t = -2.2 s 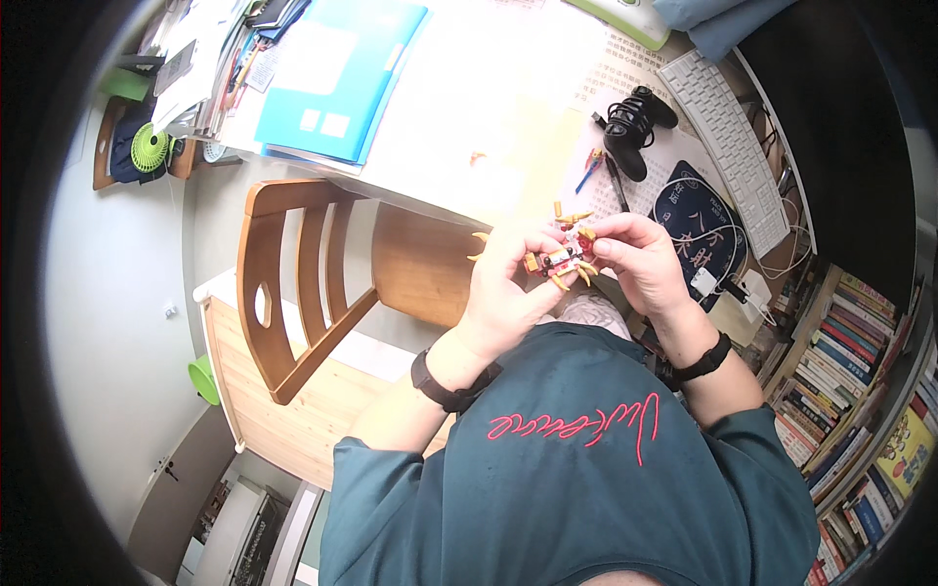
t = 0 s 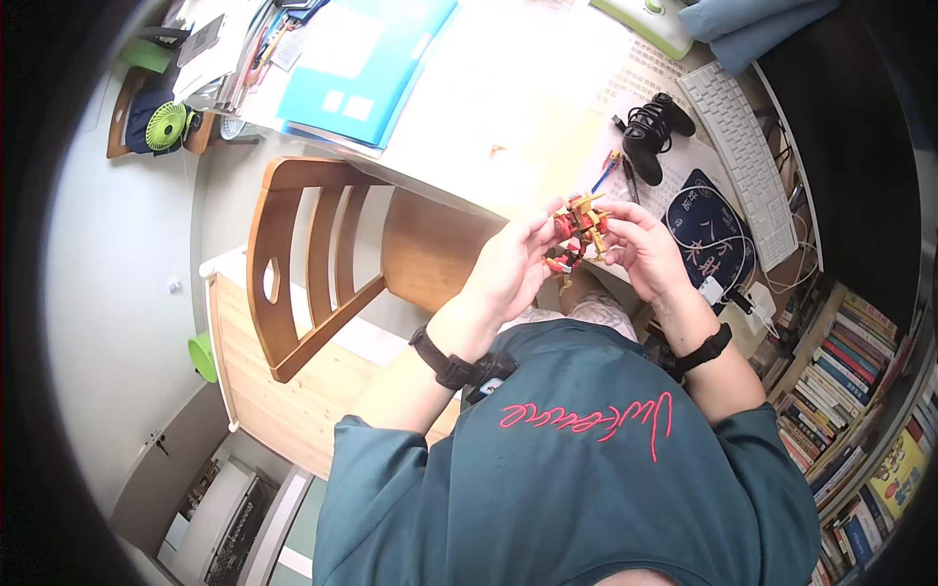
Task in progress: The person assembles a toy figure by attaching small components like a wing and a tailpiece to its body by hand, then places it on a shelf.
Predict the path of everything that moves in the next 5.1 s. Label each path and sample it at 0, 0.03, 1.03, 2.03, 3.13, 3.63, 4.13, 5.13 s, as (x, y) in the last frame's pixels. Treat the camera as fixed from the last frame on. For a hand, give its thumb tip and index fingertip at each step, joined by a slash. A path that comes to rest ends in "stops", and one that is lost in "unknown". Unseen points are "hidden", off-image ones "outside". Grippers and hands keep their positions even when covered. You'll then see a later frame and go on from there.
red and gold toy figure: (579, 229) (578, 229) (574, 235) (576, 233) (577, 238) (582, 235) (578, 236) (593, 245)
left hand: (538, 206)/(567, 200) (538, 206)/(568, 200) (557, 233)/(573, 208) (569, 242)/(574, 206) (566, 227)/(579, 210) (544, 215)/(574, 211) (545, 218)/(572, 209) (569, 259)/(579, 204)
right hand: (611, 218)/(599, 204) (611, 218)/(599, 204) (600, 239)/(598, 213) (613, 229)/(604, 210) (614, 225)/(604, 214) (622, 218)/(612, 211) (618, 219)/(607, 211) (633, 238)/(626, 221)

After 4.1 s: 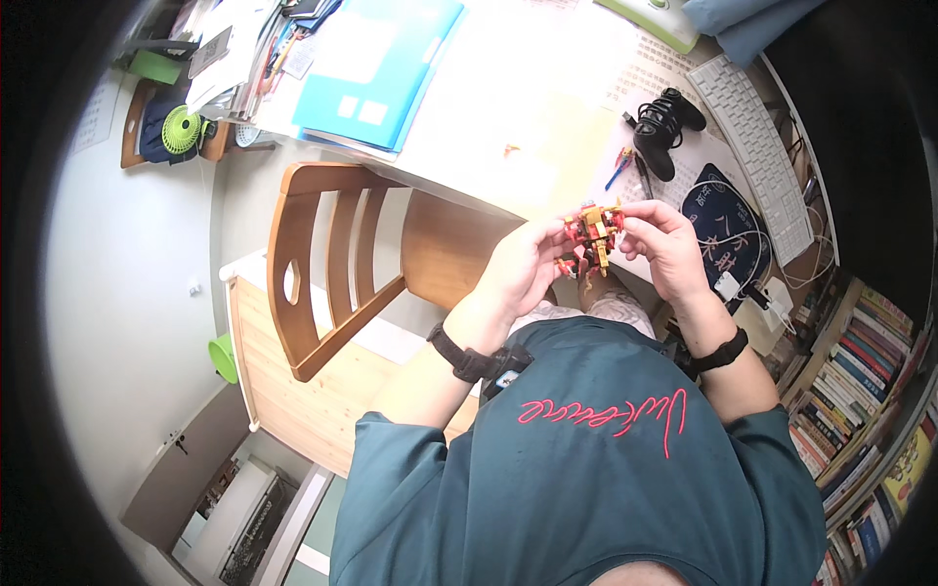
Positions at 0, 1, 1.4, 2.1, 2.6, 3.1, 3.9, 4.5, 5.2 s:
red and gold toy figure: (592, 233) (606, 241) (607, 245) (607, 235) (600, 228) (605, 232) (608, 257) (598, 254) (599, 248)
left hand: (559, 216)/(586, 207) (583, 256)/(591, 202) (581, 257)/(583, 222) (586, 240)/(590, 209) (579, 227)/(582, 193) (582, 228)/(588, 201) (582, 248)/(592, 230) (572, 246)/(578, 229) (560, 242)/(562, 227)
right hand: (631, 216)/(621, 208) (646, 234)/(639, 217) (647, 242)/(638, 217) (644, 237)/(629, 213) (626, 245)/(618, 203) (628, 245)/(618, 212) (630, 238)/(604, 230) (618, 235)/(590, 227) (618, 231)/(590, 225)

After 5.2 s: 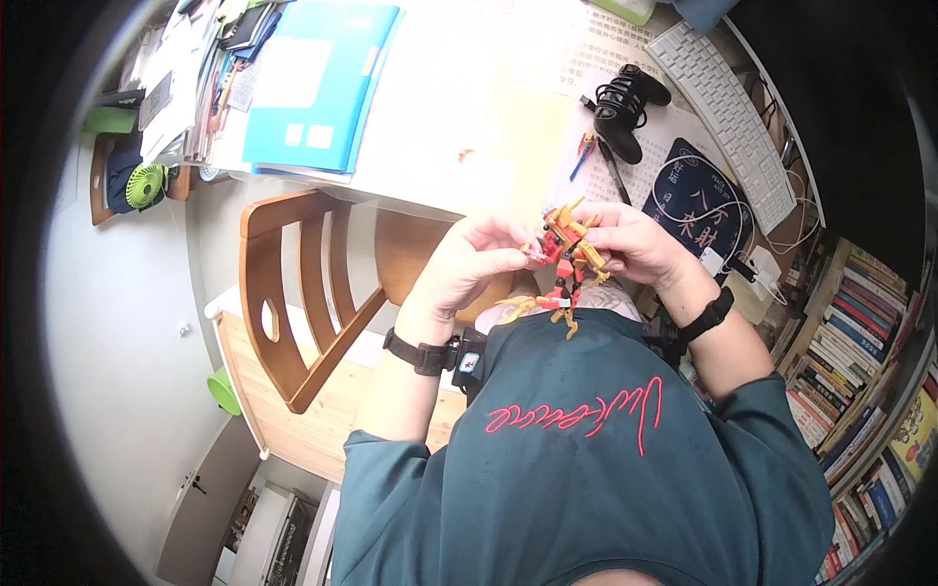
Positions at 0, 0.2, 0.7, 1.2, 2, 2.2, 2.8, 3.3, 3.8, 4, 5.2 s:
red and gold toy figure: (566, 252) (563, 253) (556, 256) (554, 258) (550, 257) (550, 255) (544, 257) (546, 256) (544, 252) (542, 251) (534, 244)
left hand: (523, 252)/(523, 236) (524, 255)/(524, 236) (517, 263)/(517, 245) (514, 268)/(517, 251) (514, 251)/(518, 232) (518, 256)/(522, 233) (514, 250)/(518, 229) (517, 245)/(518, 228) (515, 243)/(524, 217) (517, 252)/(533, 225) (533, 238)/(540, 213)
right hand: (585, 230)/(555, 226) (583, 231)/(553, 223) (583, 242)/(555, 231) (580, 249)/(552, 233) (576, 245)/(548, 230) (577, 244)/(548, 229) (572, 247)/(543, 231) (572, 244)/(540, 231) (571, 245)/(540, 226) (567, 243)/(542, 225) (616, 221)/(592, 189)

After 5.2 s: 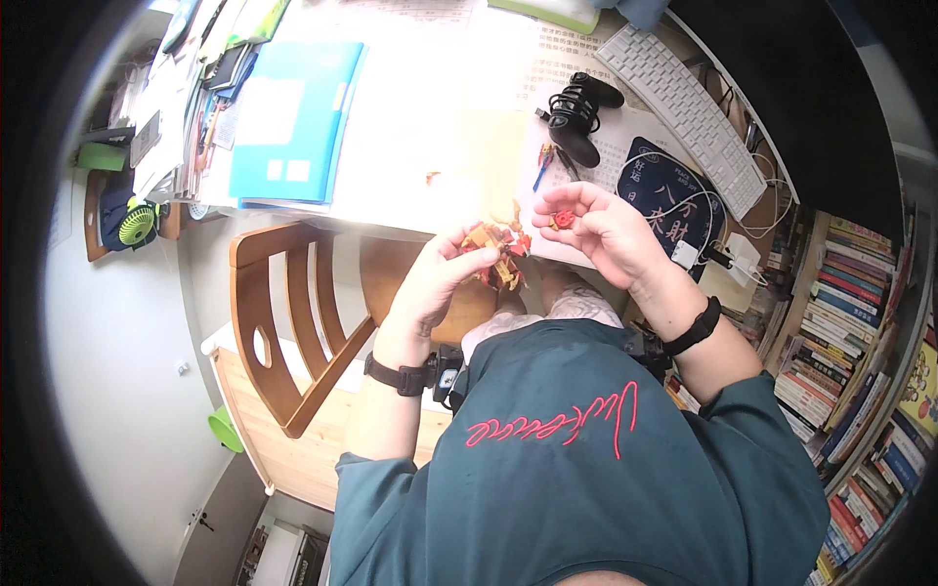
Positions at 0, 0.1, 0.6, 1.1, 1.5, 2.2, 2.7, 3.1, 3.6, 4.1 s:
small red toy piece: (563, 220) (564, 218) (551, 224) (551, 225) (537, 227) (529, 234) stops
left hand: (495, 245)/(503, 221) (496, 245)/(503, 218) (504, 251)/(507, 220) (509, 251)/(511, 221) (511, 252)/(515, 220) (514, 257)/(518, 225) (512, 256)/(519, 227) (511, 255)/(520, 227) (504, 248)/(516, 224) unknown
right hand: (575, 221)/(550, 194) (572, 222)/(551, 194) (552, 225)/(548, 204) (548, 235)/(540, 214) (543, 236)/(531, 212) (541, 235)/(527, 214) (542, 239)/(521, 218) (539, 238)/(525, 225) (540, 231)/(526, 223) (535, 237)/(526, 216)

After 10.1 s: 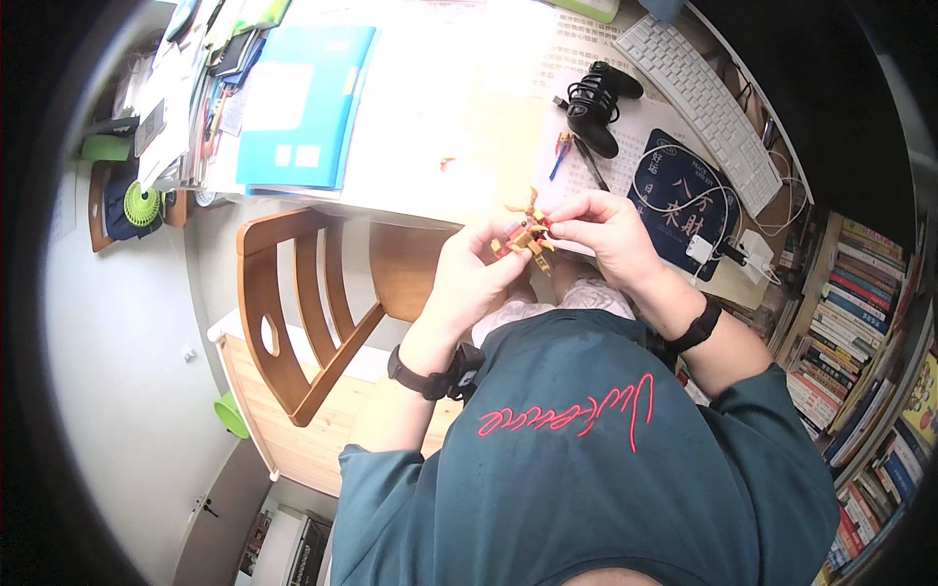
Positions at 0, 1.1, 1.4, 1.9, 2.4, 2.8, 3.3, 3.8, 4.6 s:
left hand: (525, 249)/(526, 233) (534, 252)/(532, 230) (536, 253)/(532, 229) (533, 255)/(533, 235) (531, 245)/(528, 219) (532, 248)/(532, 222) (515, 233)/(532, 215) (517, 237)/(532, 222) (521, 244)/(534, 227)

